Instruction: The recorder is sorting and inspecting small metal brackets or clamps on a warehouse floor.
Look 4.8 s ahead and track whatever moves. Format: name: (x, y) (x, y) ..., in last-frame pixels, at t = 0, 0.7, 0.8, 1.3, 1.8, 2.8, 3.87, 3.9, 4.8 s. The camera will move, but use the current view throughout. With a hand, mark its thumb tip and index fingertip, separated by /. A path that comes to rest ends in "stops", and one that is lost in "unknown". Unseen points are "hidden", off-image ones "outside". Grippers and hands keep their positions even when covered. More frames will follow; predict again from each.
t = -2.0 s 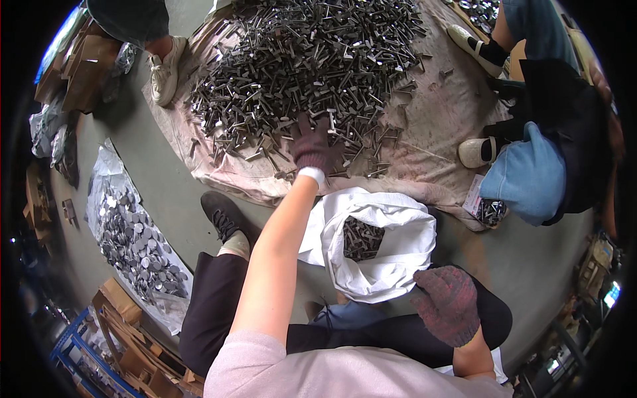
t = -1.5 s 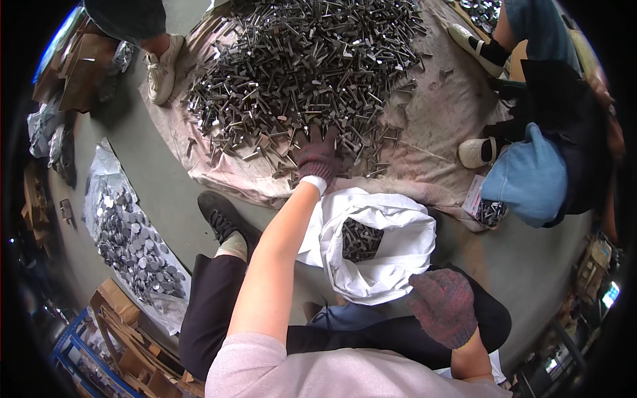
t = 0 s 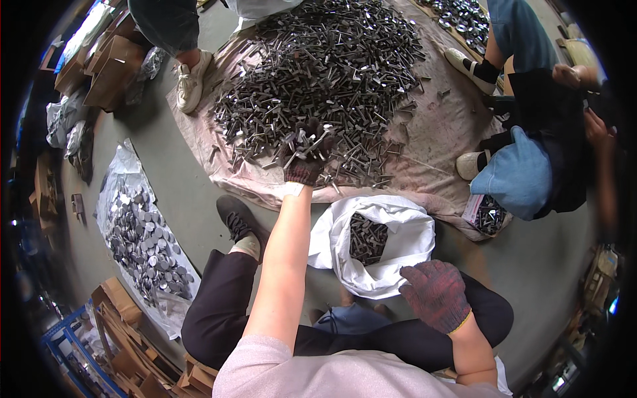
handful of metal T-bolts: (309, 145) (301, 143) (305, 141) (308, 154) (300, 213) (306, 320) (312, 322) (312, 322) (320, 333)
left hand: (289, 134)/(299, 122) (273, 127)/(298, 111) (269, 126)/(303, 108) (279, 135)/(290, 120) (250, 196)/(285, 167) (283, 307)/(307, 281) (284, 309)/(310, 289) (284, 310)/(309, 288) (293, 315)/(328, 297)
right hand: (407, 290)/(406, 273) (399, 292)/(400, 278) (400, 292)/(400, 278) (394, 289)/(395, 274) (349, 288)/(355, 272) (322, 337)/(317, 330) (340, 354)/(341, 351) (339, 356)/(339, 352) (340, 337)/(332, 333)

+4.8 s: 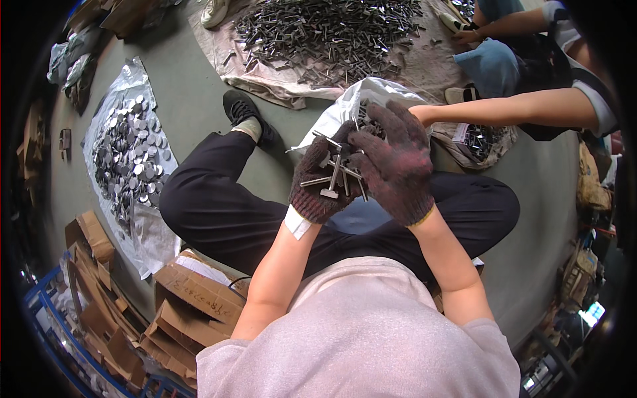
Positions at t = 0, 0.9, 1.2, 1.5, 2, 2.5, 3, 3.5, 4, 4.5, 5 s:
handful of metal T-bolts: (335, 170) (346, 179) (352, 181) (326, 178) (388, 171) (391, 162) (392, 156) (382, 174) (373, 183) (371, 181) (411, 165)
left hand: (310, 139)/(347, 123) (315, 140)/(363, 131) (323, 144)/(367, 142) (311, 138)/(343, 143) (452, 159)/(469, 181) (463, 153)/(481, 172) (471, 158)/(490, 175) (465, 183)/(485, 198) (458, 196)/(479, 207) (456, 197)/(480, 202) (442, 221)/(466, 224)
right hand: (363, 156)/(358, 137) (388, 138)/(386, 127) (376, 165)/(358, 155) (356, 159)/(352, 155) (419, 171)/(413, 160) (417, 149)/(409, 144) (421, 151)/(415, 146) (422, 174)/(418, 161) (372, 155)/(372, 126) (372, 153)/(380, 130) (523, 307)/(523, 301)

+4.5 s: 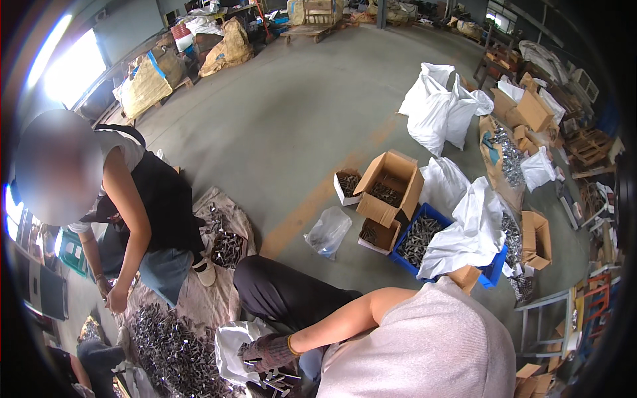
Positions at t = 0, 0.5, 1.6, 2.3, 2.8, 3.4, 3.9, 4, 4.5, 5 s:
handful of metal T-bolts: (274, 379) (251, 365) outside (261, 395) (275, 394) (266, 393) (251, 392) (255, 397) (262, 387) (262, 385)
left hand: (269, 290)/(259, 275) (293, 295)/(284, 278) outside/(240, 392) outside/(239, 388) outside/(247, 388) outside/(240, 387) outside outside outside outside/(265, 397)
right hand: (262, 369)/(247, 362) (307, 214)/(301, 221) outside outside/(263, 397) outside (237, 378)/(218, 371) (230, 383)/outside (232, 382)/outside (233, 369)/(245, 393) (234, 365)/(246, 391)

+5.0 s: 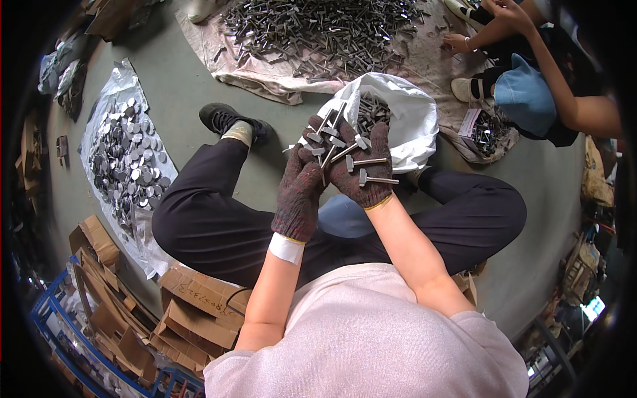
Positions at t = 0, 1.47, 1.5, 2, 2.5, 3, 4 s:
handful of metal T-bolts: hidden hidden hidden hidden hidden (318, 62) (307, 35)
left hand: (314, 165)/(313, 143) (372, 79)/(373, 53) (375, 78)/(374, 52) (364, 77)/(359, 63) (359, 82)/(360, 74) (321, 59)/(323, 51) (289, 20)/(299, 18)
right hand: (393, 123)/(329, 113) (441, 130)/(443, 110) (441, 135)/(442, 113) (434, 141)/(435, 117) (427, 148)/(429, 127) (421, 147)/(421, 129) (404, 139)/(409, 129)

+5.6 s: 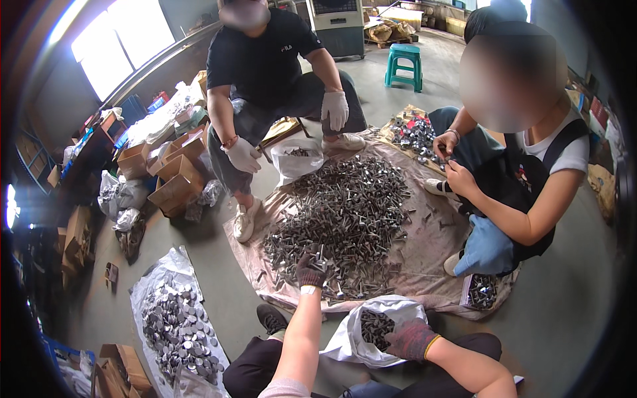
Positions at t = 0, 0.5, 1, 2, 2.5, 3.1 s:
handful of metal T-bolts: (317, 262) (323, 253) (327, 321) (340, 366) (343, 372) (345, 376)
left hand: (301, 254)/(306, 247) (279, 255)/(288, 243) (300, 317)/(311, 297) (309, 352)/(337, 332) (313, 355)/(345, 339) (319, 358)/(350, 343)
right hand: (387, 351)/(393, 343) (388, 352)/(387, 339) (363, 341)/(363, 325) (364, 366)/(363, 357) (362, 370)/(361, 360) (362, 363)/(360, 354)

